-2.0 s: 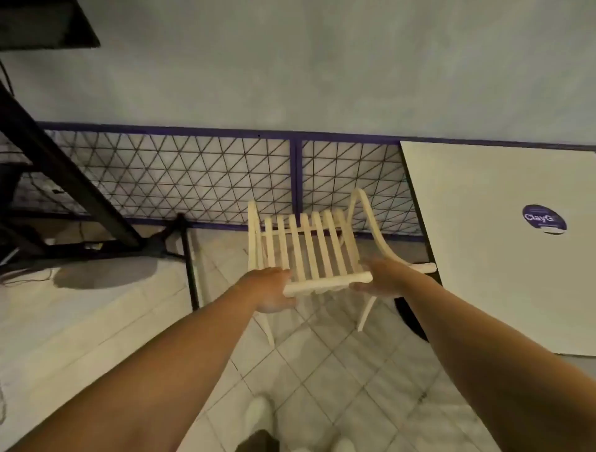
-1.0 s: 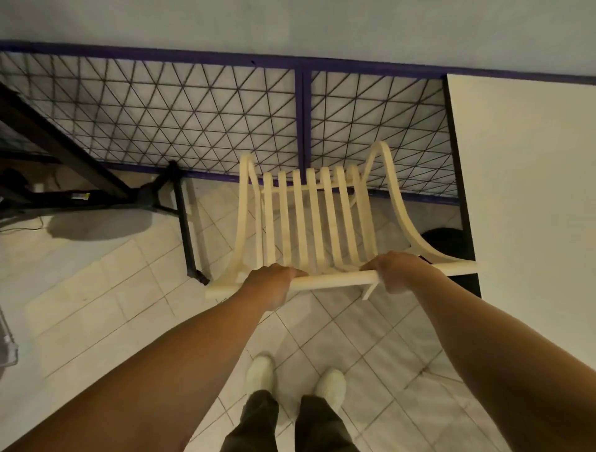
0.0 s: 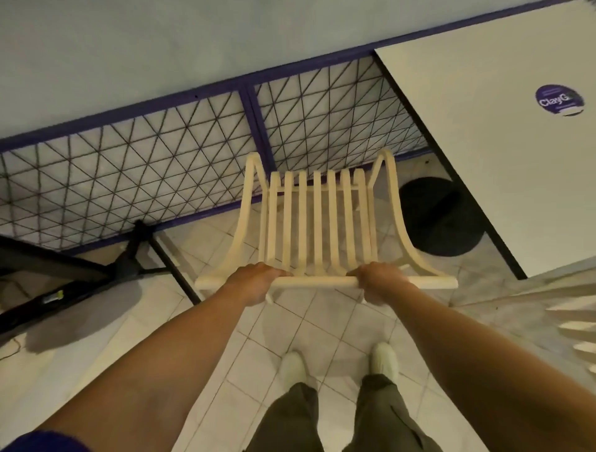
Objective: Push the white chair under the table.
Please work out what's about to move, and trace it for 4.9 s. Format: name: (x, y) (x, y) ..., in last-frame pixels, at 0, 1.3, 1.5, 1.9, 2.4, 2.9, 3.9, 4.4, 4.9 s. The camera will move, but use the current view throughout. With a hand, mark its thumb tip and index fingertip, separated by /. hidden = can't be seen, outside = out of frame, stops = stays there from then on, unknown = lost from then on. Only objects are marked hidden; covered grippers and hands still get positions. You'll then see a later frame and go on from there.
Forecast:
white slatted armchair: (318, 238) (323, 231) (315, 230) (309, 226) (313, 221) (317, 222) (314, 213) (313, 195) (309, 184)
left hand: (261, 287)/(295, 270) (253, 268)/(292, 260) (250, 267)/(291, 261) (240, 249)/(278, 251) (241, 230)/(277, 240) (246, 231)/(277, 235) (242, 217)/(278, 227) (245, 182)/(275, 200) (243, 169)/(271, 185)
right hand: (366, 289)/(348, 275) (363, 300)/(341, 274) (356, 301)/(340, 276) (340, 304)/(323, 275) (329, 302)/(315, 275) (322, 299)/(311, 274) (321, 295)/(313, 263) (298, 269)/(299, 240) (285, 253)/(293, 227)

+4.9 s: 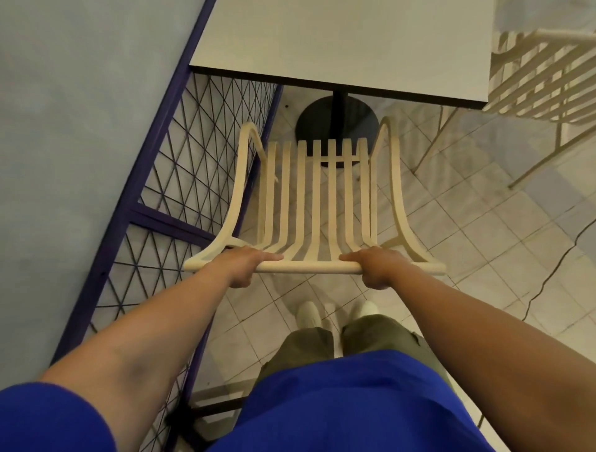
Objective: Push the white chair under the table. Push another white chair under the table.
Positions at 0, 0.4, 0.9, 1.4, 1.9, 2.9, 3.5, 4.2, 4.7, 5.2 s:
white slatted armchair: (316, 214) (316, 215) (307, 215) (301, 211) (300, 210) (299, 208) (307, 174) stops
left hand: (247, 271)/(285, 252) (242, 272)/(282, 253) (219, 259)/(262, 244) (203, 247)/(247, 235) (201, 246)/(243, 232) (252, 251)/(255, 230) (354, 255)/(346, 232) (546, 244)/(519, 223) outside/(572, 142) outside
right hand: (367, 278)/(339, 255) (378, 279)/(344, 254) (349, 280)/(318, 252) (332, 276)/(303, 247) (328, 271)/(302, 243) (290, 250)/(305, 238) (381, 253)/(388, 243) (561, 244)/(555, 241) outside outside

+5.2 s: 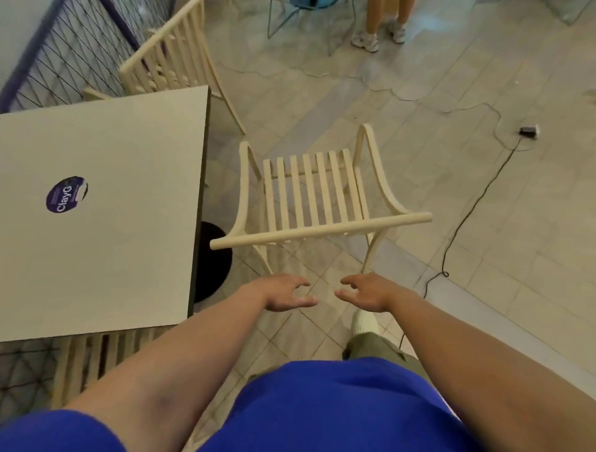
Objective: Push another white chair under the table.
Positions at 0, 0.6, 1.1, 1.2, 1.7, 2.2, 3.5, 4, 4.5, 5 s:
white slatted armchair: (312, 200) (315, 202) (312, 205) (312, 206) (316, 196) (324, 189) (321, 180) (326, 172) (322, 184) (321, 184)
left hand: (320, 299)/(309, 280) (304, 245)/(299, 226) (268, 245)/(299, 229) (269, 244)/(299, 227) (293, 242)/(316, 218) (334, 236)/(344, 207) (342, 225)/(346, 195) (372, 209)/(361, 181) (386, 201)/(362, 188) (383, 206)/(360, 188)
right hand: (334, 291)/(342, 279) (335, 236)/(330, 218) (355, 236)/(325, 227) (356, 236)/(326, 227) (374, 213)/(343, 212) (397, 183)/(365, 192) (398, 161)/(368, 171) (392, 132)/(372, 151) (385, 133)/(362, 153) (384, 130)/(361, 148)

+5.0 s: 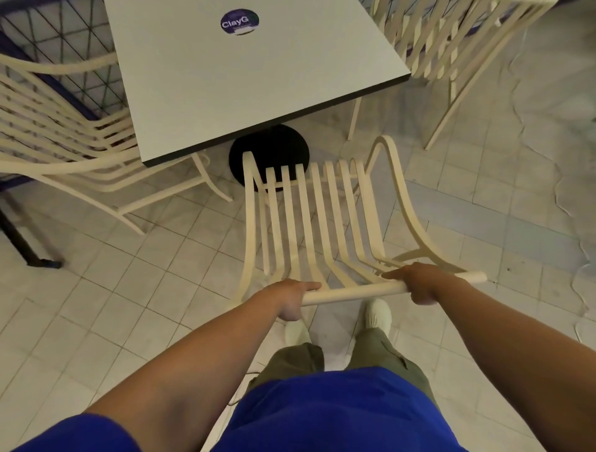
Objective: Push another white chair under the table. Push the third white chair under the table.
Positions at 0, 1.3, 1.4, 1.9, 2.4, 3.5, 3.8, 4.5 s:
white slatted armchair: (326, 238) (313, 234) (312, 234) (310, 223) (308, 220) (304, 206) (296, 195) (296, 195)
left hand: (296, 312)/(320, 281) (300, 305)/(327, 272) (300, 305)/(326, 272) (292, 284)/(318, 255) (283, 280)/(313, 251) (344, 272)/(323, 238) (360, 274)/(338, 246) (406, 325)/(391, 301)
right hand: (416, 294)/(383, 271) (416, 272)/(379, 257) (414, 271)/(377, 256) (404, 249)/(366, 239) (422, 235)/(384, 226) (392, 240)/(371, 220) (404, 247)/(385, 221) (457, 305)/(445, 278)

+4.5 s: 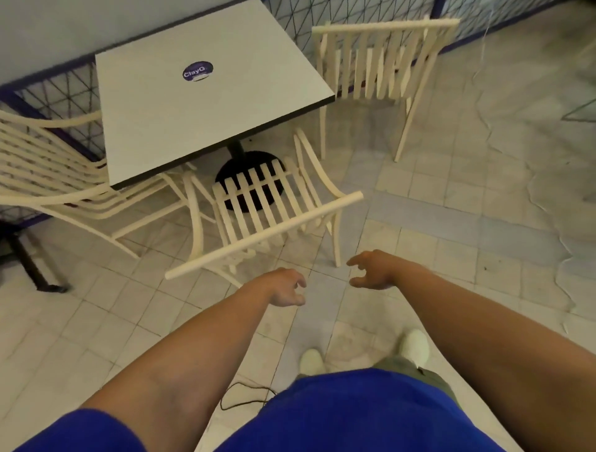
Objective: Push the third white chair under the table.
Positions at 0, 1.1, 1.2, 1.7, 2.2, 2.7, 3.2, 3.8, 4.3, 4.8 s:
white slatted armchair: (372, 70) (372, 70) (372, 70) (372, 70) (372, 70) (374, 65) (373, 73) (372, 74) (365, 73) (361, 73)
left hand: (306, 301)/(303, 283) (435, 165)/(429, 161) (428, 143)/(424, 141) (405, 82)/(402, 82) (395, 28)/(392, 25) (357, 38)/(364, 35) (343, 46)/(363, 41) (358, 50)/(375, 42) (382, 48)/(389, 38) (395, 44)/(392, 42)
right hand: (350, 280)/(348, 260) (476, 155)/(469, 146) (468, 134)/(463, 127) (439, 70)/(434, 67) (427, 19)/(421, 14) (409, 36)/(400, 35) (414, 38)/(396, 40) (428, 31)/(407, 33) (436, 16)/(414, 23) (437, 14)/(420, 21)

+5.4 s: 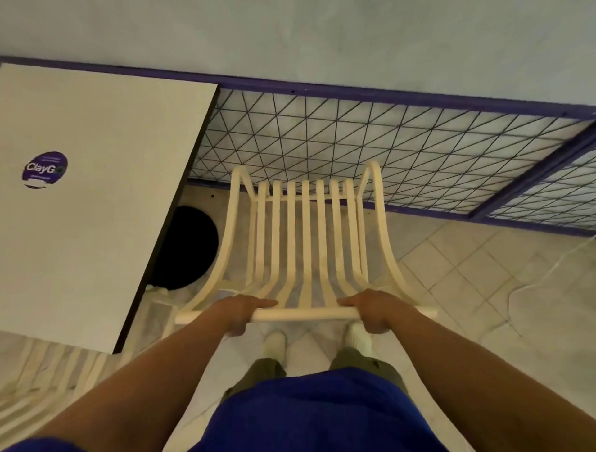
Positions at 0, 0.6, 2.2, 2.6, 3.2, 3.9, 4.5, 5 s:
white slatted armchair: (306, 256) (304, 255) (306, 249) (306, 246) (292, 245) (296, 236) (286, 226) (289, 228)
left hand: (244, 324)/(273, 288) (283, 341)/(300, 301) unknown
right hand: (369, 322)/(338, 297) (396, 288)/(358, 280) (410, 258)/(368, 261) (411, 221)/(376, 236) (393, 190)/(360, 202) (390, 176)/(363, 198) (369, 146)/(345, 168) (374, 147)/(347, 163)

